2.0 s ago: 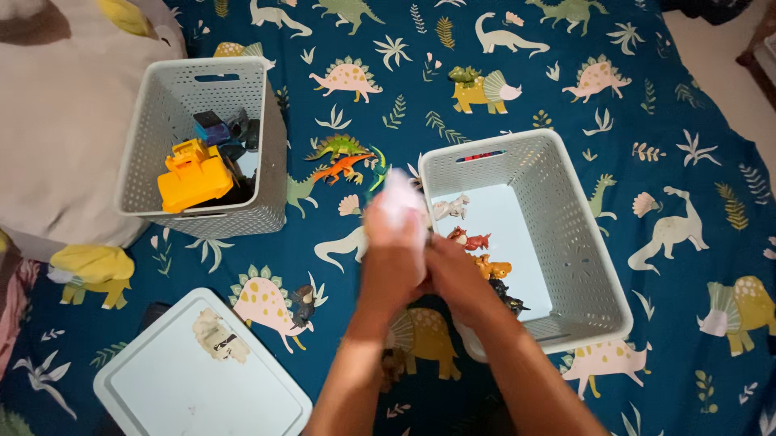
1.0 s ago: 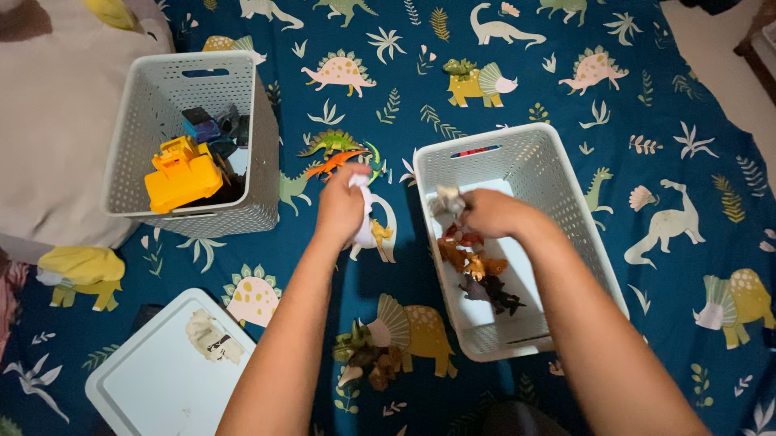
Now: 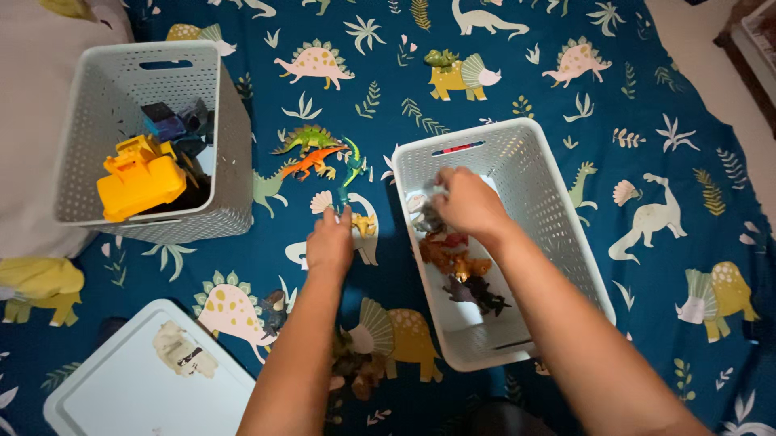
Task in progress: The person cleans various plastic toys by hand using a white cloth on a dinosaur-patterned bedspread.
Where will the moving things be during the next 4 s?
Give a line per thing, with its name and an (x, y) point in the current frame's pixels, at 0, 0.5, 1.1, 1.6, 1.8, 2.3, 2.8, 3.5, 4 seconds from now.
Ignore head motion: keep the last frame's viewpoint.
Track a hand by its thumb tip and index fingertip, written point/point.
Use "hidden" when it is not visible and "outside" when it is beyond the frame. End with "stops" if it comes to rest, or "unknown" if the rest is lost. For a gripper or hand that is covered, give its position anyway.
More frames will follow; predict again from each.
white cloth: (338, 219) (351, 231) (318, 268) (308, 260) (298, 209) (316, 221) (343, 218) (368, 222) (368, 200)
small yellow toy dinosaur: (363, 223) (354, 240) (348, 247) (272, 202) (272, 202) hidden hidden hidden hidden
left hand: (341, 234)/(348, 206) (366, 247)/(345, 236) (331, 246)/(325, 247) (302, 233)/(296, 221) (296, 215)/(295, 197) (297, 222)/(299, 204) (334, 219)/(344, 206) (349, 193)/(342, 198) (363, 194)/(336, 166)
right hand: (437, 200)/(440, 185) (362, 213)/(353, 200) (344, 257)/(339, 226) (347, 259)/(357, 237) (339, 255)/(348, 234) (331, 259)/(342, 236) (364, 215)/(346, 212) (399, 206)/(350, 199) (418, 197)/(371, 187)

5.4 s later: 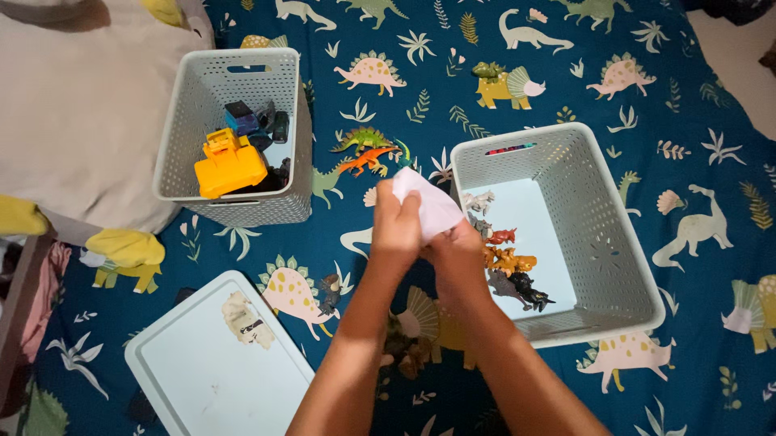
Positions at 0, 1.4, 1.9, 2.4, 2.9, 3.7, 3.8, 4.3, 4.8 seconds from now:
white cloth: (428, 203) (366, 231) (344, 225) (311, 240) (298, 264) (373, 205) (394, 200) (442, 193) (430, 195)
dark grey toy dinosaur with brown head: (330, 292) hidden hidden (323, 297) (325, 293) hidden hidden hidden (445, 230)
left hand: (412, 188)/(406, 182) (358, 230)/(359, 215) (342, 215)/(343, 216) (306, 234)/(304, 233) (287, 247)/(291, 247) (342, 193)/(328, 190) (359, 189)/(338, 176) (436, 201)/(425, 166) (409, 183)/(427, 173)
right hand: (426, 231)/(423, 210) (469, 209)/(477, 191) (374, 263)/(372, 257) (319, 320)/(322, 285) (320, 311)/(323, 280) (393, 205)/(370, 178) (418, 207)/(401, 167) (438, 241)/(441, 210) (437, 246)/(436, 234)

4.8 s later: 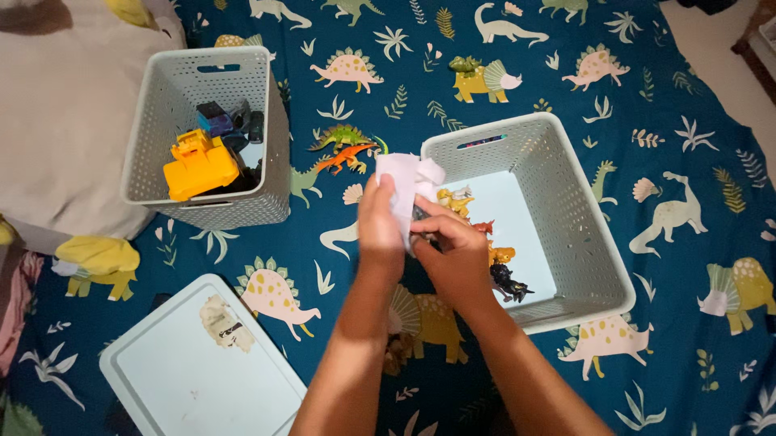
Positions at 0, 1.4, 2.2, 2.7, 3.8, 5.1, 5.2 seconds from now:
white cloth: (406, 188) (394, 196) (372, 206) (373, 219) (387, 317) (344, 203) (341, 199)
dark grey toy dinosaur with brown head: (421, 222) (415, 185) (405, 208) (482, 195) hidden (480, 211) (480, 211)
tan brown toy dinosaur: (398, 351) (398, 351) (398, 351) (398, 351) hidden (364, 223) (364, 221)
left hand: (384, 176)/(402, 165) (392, 203)/(397, 191) (364, 197)/(376, 192) (352, 203)/(370, 192) (397, 359)/(416, 324) (349, 218)/(341, 205) (347, 216)/(337, 205)
right hand: (414, 239)/(413, 227) (412, 225)/(411, 205) (405, 224)/(414, 196) (484, 198)/(489, 181) (447, 197)/(450, 166) (372, 244)/(381, 211) (370, 253)/(363, 217)

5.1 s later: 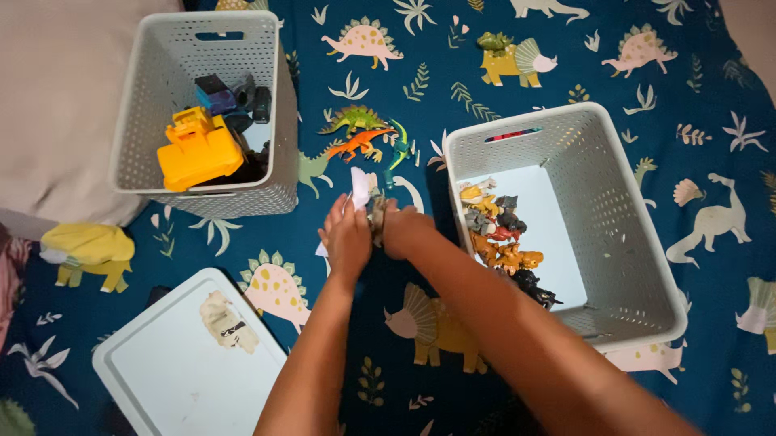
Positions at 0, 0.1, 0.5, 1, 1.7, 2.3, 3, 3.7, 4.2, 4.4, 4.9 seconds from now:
white cloth: (358, 194) (354, 189) (346, 186) (378, 185) (384, 179) (384, 210) (392, 176) (380, 169) (372, 172) (354, 189) (326, 208)
tan brown toy dinosaur: (377, 216) (377, 214) (376, 223) (374, 197) (383, 196) (389, 196) (390, 192) (391, 188) (427, 185) (495, 170) (492, 186)
left hand: (362, 210)/(353, 196) (360, 208)/(349, 196) (348, 200)/(350, 188) (356, 191)/(380, 180) (391, 202)/(396, 178) (383, 188)/(389, 188) (390, 197)/(389, 183) (373, 175)/(368, 172) (340, 172)/(355, 164) (319, 182)/(331, 176) (319, 214)/(319, 205)
right hand: (386, 240)/(397, 204) (384, 249)/(377, 210) (387, 217)/(388, 202) (382, 200)/(381, 187) (404, 192)/(399, 190) (399, 189)/(390, 184) (405, 192)/(397, 182) (392, 203)/(392, 187) (434, 194)/(445, 177) (502, 178)/(516, 171) (479, 182)/(488, 166)

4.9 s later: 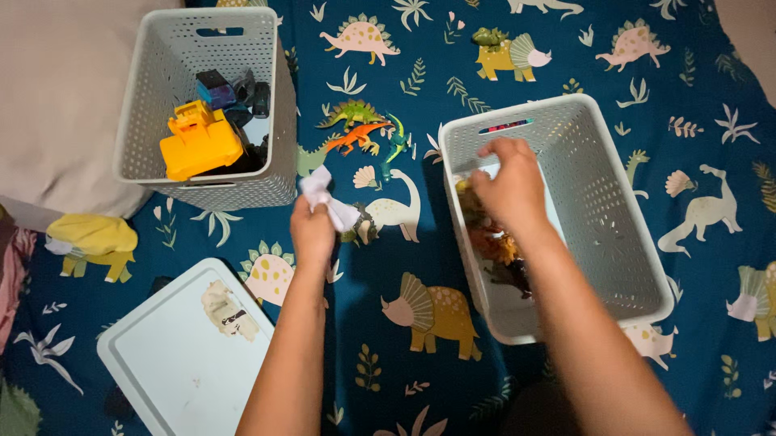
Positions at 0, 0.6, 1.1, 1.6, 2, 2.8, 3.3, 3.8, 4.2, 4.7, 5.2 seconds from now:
white cloth: (327, 200) (307, 196) (362, 190) (373, 191) (373, 203) (386, 187) (392, 177) (379, 176) (351, 190) (351, 191) (343, 192)
tan brown toy dinosaur: (488, 176) (485, 196) stops
grey-green toy dinosaur: (363, 223) (356, 222) (381, 222) (390, 219) (391, 209) (402, 203) (399, 208) (396, 208) (484, 172) (470, 176) (472, 166)
left hand: (321, 206)/(321, 197) (298, 195)/(297, 182) (364, 202)/(345, 177) (358, 182)/(376, 183) (363, 201)/(378, 192) (386, 196)/(392, 189) (384, 188)/(381, 180) (354, 180)/(367, 170) (319, 191)/(335, 173) (320, 191)/(341, 172) (312, 195)/(332, 174)
right hand: (476, 172)/(485, 157) (373, 239)/(363, 214) (360, 225)/(366, 210) (376, 225)/(389, 203) (388, 231)/(383, 191) (410, 191)/(417, 194) (405, 195)/(417, 203) (417, 203)/(426, 204) (511, 169)/(513, 157) (490, 172)/(479, 168) (493, 163)/(489, 149)

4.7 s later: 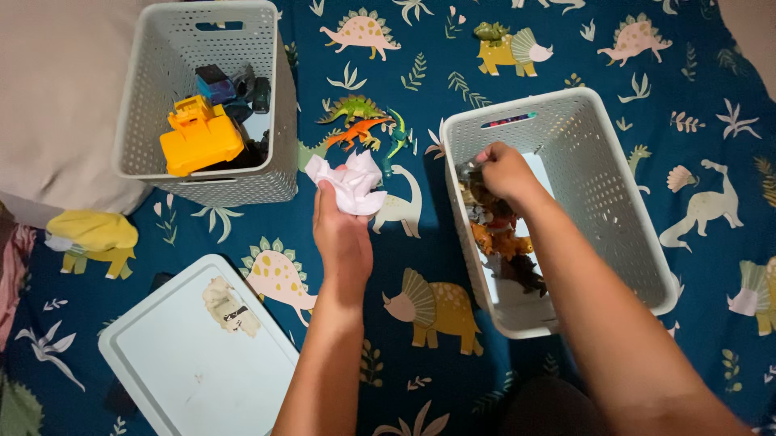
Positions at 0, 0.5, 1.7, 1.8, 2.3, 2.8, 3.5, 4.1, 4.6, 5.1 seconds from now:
white cloth: (352, 184) (343, 185) (328, 202) (354, 192) (377, 151) (356, 137) (304, 37) (358, 45) (336, 57) (374, 30)
olive green toy dinosaur: hidden hidden (369, 222) (370, 219) (378, 194) (390, 155) (362, 71) (368, 73) (373, 75) outside
left hand: (320, 184)/(341, 164) (312, 188)/(331, 167) (311, 206)/(327, 200) (329, 201)/(353, 195) (403, 175)/(380, 147) (342, 128)/(345, 159) (261, 32)/(300, 66) (342, 35)/(350, 19) (311, 43)/(317, 63) (363, 25)/(374, 10)
right hand: (490, 166)/(478, 161) (493, 156)/(489, 142) (363, 222)/(373, 204) (377, 203)/(381, 190) (413, 156)/(401, 148) (377, 170)/(382, 150) (379, 67)/(385, 60) (375, 57)/(389, 31) (362, 74)/(369, 51) (422, 23)/(414, 25)

